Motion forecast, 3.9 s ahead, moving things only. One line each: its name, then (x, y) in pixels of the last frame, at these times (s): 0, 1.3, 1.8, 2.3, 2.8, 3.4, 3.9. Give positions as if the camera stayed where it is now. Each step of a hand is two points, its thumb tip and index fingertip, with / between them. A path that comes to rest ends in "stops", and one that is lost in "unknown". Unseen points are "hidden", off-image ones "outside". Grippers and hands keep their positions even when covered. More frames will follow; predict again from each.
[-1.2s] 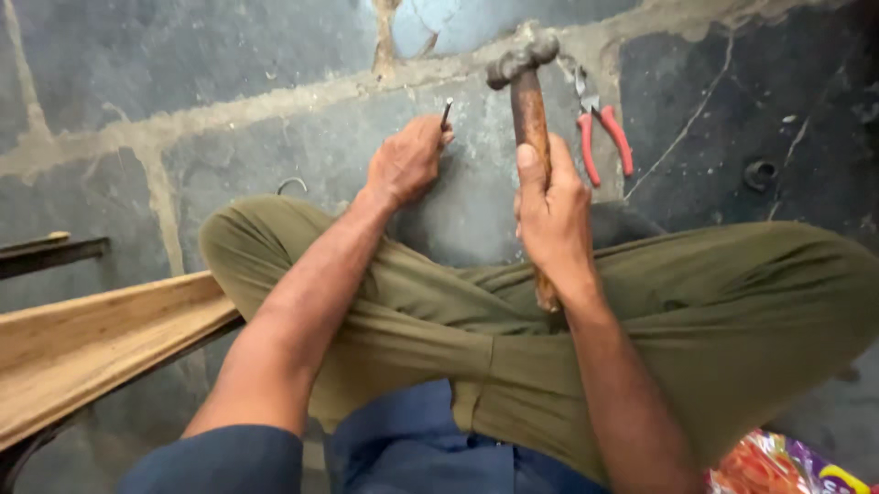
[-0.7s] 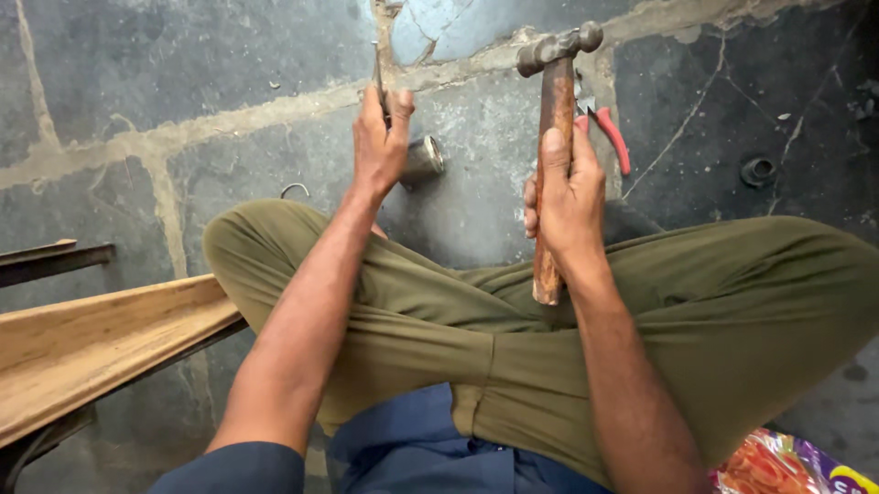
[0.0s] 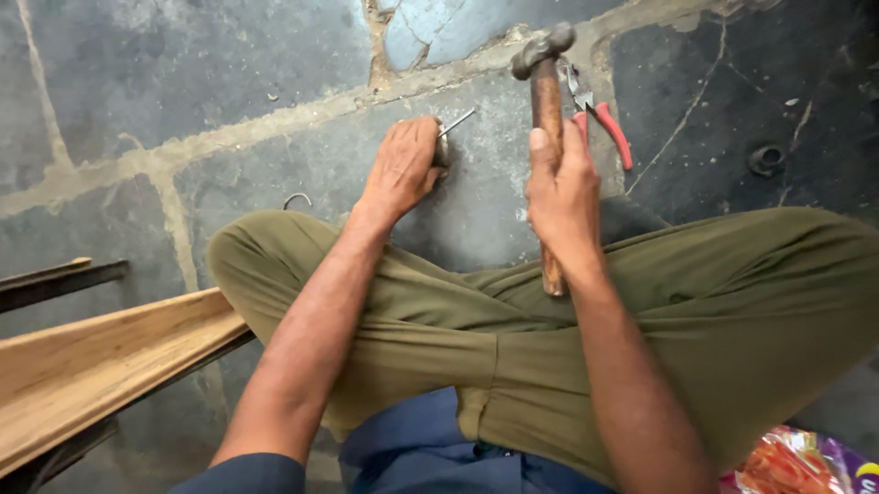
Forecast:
ball-peen hammer with wooden handle: (548, 121) (535, 167) (535, 167) (535, 167) (529, 157) (567, 176) (584, 184)
thin metal punch rod: (452, 123) (501, 147) (490, 149) (485, 144) (483, 145) (494, 140) (492, 141)
short metal cylinder: (438, 150) (457, 161) (455, 169) hidden hidden hidden hidden
left hand: (439, 170)/(431, 138) (464, 189)/(464, 137) (469, 192)/(459, 144) (482, 161)/(480, 148) (482, 157)/(475, 149) (491, 154)/(482, 146) (489, 154)/(483, 147)
right hand: (533, 127)/(539, 127) (534, 131)/(536, 133) (509, 134)/(512, 132) (495, 136)/(500, 126) (507, 172)/(555, 114) (564, 183)/(560, 168) (548, 192)/(574, 157)

